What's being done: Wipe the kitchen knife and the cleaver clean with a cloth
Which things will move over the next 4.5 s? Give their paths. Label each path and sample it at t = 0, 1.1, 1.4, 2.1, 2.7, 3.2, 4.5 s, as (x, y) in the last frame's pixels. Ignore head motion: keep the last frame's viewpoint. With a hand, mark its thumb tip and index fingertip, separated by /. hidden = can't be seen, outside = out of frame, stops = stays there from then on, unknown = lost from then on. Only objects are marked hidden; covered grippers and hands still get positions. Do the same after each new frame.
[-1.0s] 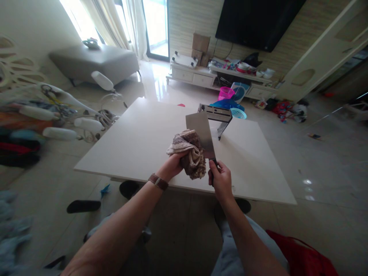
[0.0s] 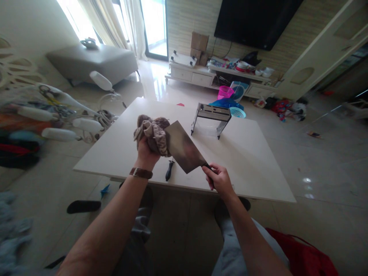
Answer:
steel cleaver with black handle: (186, 149) (197, 137) (193, 143) (190, 148) (189, 150) (187, 151) (199, 138)
brown patterned cloth: hidden (185, 151) (176, 145) (169, 140) (167, 139) (160, 137) (168, 140)
right hand: (202, 166)/(206, 175) (203, 161)/(206, 169) (201, 163)/(205, 172) (199, 165)/(204, 174) (199, 165)/(203, 174) (199, 165)/(204, 174) (210, 160)/(211, 168)

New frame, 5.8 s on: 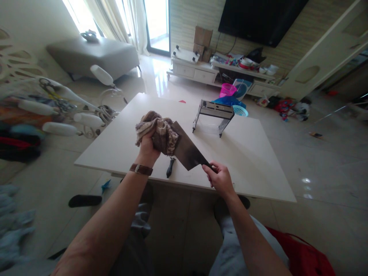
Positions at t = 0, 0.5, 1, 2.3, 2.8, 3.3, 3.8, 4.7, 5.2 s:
steel cleaver with black handle: (188, 150) (197, 139) (202, 136) (204, 135) (202, 133) (196, 140) (200, 135) (193, 145) (188, 146)
brown patterned cloth: (158, 132) (175, 140) (167, 136) (187, 146) (191, 153) (176, 140) (188, 148) (171, 139) (156, 132)
left hand: (160, 124)/(160, 119) (176, 133)/(178, 131) (167, 128)/(169, 125) (189, 141)/(190, 138) (199, 152)/(196, 144) (181, 137)/(180, 131) (194, 148)/(193, 143) (176, 134)/(175, 131) (158, 124)/(159, 121)
right hand: (202, 164)/(206, 173) (208, 159)/(211, 169) (213, 158)/(215, 166) (210, 157)/(212, 166) (209, 157)/(209, 165) (205, 160)/(209, 169) (207, 159)/(210, 168) (204, 162)/(207, 170) (205, 162)/(209, 171)

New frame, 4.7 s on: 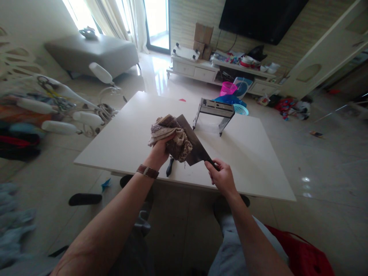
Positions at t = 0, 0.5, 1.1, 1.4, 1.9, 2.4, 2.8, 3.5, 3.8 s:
steel cleaver with black handle: (193, 144) (188, 145) (193, 141) (201, 135) (201, 135) (198, 135) (202, 132) (202, 131) (199, 135)
brown patterned cloth: (171, 137) (156, 130) (167, 133) (172, 135) (186, 147) (181, 144) (188, 149) (189, 151) (181, 145)
left hand: (176, 133)/(175, 129) (157, 123)/(159, 119) (171, 128)/(171, 126) (174, 130)/(174, 128) (192, 146)/(191, 141) (190, 142)/(187, 137) (196, 151)/(195, 143) (197, 152)/(194, 141) (190, 145)/(187, 136)
right hand: (204, 161)/(208, 169) (206, 161)/(210, 170) (208, 159)/(210, 168) (212, 156)/(214, 164) (207, 158)/(209, 166) stops

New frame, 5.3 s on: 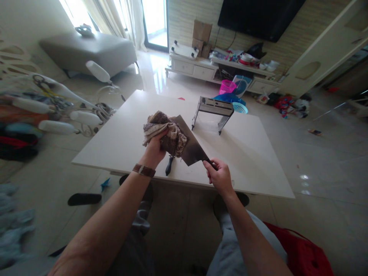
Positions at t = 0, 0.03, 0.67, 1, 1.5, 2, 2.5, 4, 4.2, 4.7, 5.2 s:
steel cleaver with black handle: (190, 146) (190, 146) (195, 141) (197, 135) (200, 134) (202, 132) (202, 132) (188, 146) (186, 146) (194, 140) (198, 137)
brown patterned cloth: (166, 133) (166, 133) (174, 138) (181, 142) (188, 148) (191, 153) (192, 156) (164, 133) (156, 129) (169, 133) (173, 135)
left hand: (169, 129)/(169, 125) (170, 129)/(169, 125) (179, 134)/(178, 130) (187, 138)/(186, 135) (196, 146)/(193, 140) (199, 152)/(195, 143) (202, 158)/(198, 144) (169, 128)/(167, 123) (159, 123)/(157, 118) (172, 129)/(171, 125) (177, 132)/(176, 129)
right hand: (202, 160)/(207, 170) (202, 160)/(207, 170) (203, 159)/(207, 167) (206, 157)/(208, 166) (208, 156)/(210, 166) (209, 154)/(211, 164) (211, 153)/(212, 163) (202, 161)/(205, 169) (203, 161)/(206, 169) (206, 157)/(209, 167) (209, 156)/(211, 165)

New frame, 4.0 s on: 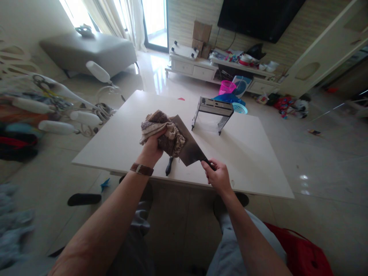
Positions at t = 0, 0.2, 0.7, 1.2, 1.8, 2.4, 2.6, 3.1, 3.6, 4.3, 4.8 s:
steel cleaver with black handle: (188, 146) (186, 146) (194, 140) (197, 137) (203, 133) (193, 140) (189, 143) (197, 136) (201, 132) (201, 131) (195, 140)
brown patterned cloth: (163, 133) (156, 129) (168, 133) (172, 136) (174, 137) (173, 138) (165, 133) (183, 143) (191, 155) (191, 154) (176, 140)
left hand: (168, 128)/(166, 123) (159, 123)/(157, 119) (172, 129)/(171, 125) (177, 133)/(176, 129) (178, 133)/(177, 130) (177, 133)/(175, 129) (169, 128)/(168, 124) (189, 141)/(188, 137) (200, 155)/(197, 144) (200, 154)/(197, 143) (180, 135)/(180, 132)
right hand: (201, 161)/(204, 169) (202, 161)/(206, 169) (206, 157)/(209, 167) (209, 156)/(210, 165) (213, 154)/(215, 163) (202, 159)/(206, 168) (201, 160)/(206, 169) (204, 157)/(207, 167) (210, 154)/(212, 163) (210, 154)/(212, 163) (204, 158)/(207, 166)

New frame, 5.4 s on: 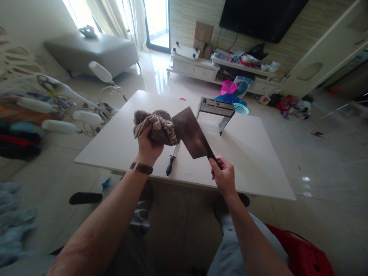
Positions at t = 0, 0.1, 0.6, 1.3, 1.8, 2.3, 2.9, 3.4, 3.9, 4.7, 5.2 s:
steel cleaver with black handle: (193, 136) (201, 130) (197, 134) (193, 139) (188, 140) (195, 133) (189, 142) (195, 131) stops
brown patterned cloth: (156, 126) (162, 126) (178, 141) (170, 132) (157, 128) (177, 135) (162, 131) (186, 145) (189, 150) stops
left hand: (154, 121)/(155, 118) (154, 122)/(156, 118) (176, 136)/(176, 134) (173, 128)/(172, 124) (158, 121)/(157, 118) (177, 130)/(178, 127) (165, 125)/(165, 122) (192, 143)/(191, 139) (198, 153)/(194, 144) stops
right hand: (210, 158)/(211, 166) (216, 155)/(214, 164) (207, 160)/(209, 159) (196, 170)/(197, 170) (191, 169)/(194, 172) (195, 163)/(197, 167) (191, 168)/(192, 170) (200, 169)/(198, 168) stops

